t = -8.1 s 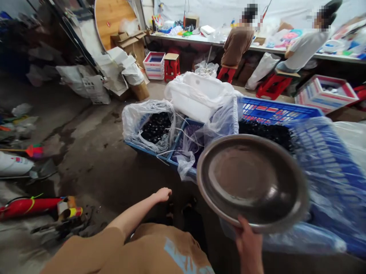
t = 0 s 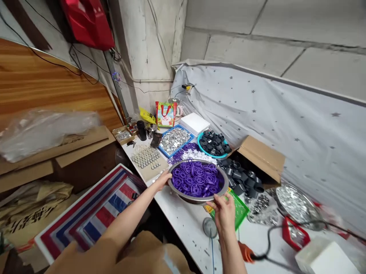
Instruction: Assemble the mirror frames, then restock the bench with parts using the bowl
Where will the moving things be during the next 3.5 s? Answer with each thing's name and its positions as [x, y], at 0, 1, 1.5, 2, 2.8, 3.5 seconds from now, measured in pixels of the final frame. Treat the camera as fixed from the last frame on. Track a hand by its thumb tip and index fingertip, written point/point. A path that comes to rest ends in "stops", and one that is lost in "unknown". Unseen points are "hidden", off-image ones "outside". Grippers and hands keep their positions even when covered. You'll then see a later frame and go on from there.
stainless steel bowl: [198, 183] [198, 152] [191, 138] [190, 134] [201, 136] [202, 134]
batch of purple plastic rings: [197, 179] [189, 143] [182, 132] [178, 133] [187, 148] [184, 146]
left hand: [172, 178]/[174, 173] [185, 157]/[182, 154] unknown
right hand: [214, 195]/[223, 193] [202, 138]/[211, 141] [194, 130]/[203, 133] [189, 132]/[195, 131] [199, 139]/[204, 138] [205, 144]/[206, 142]

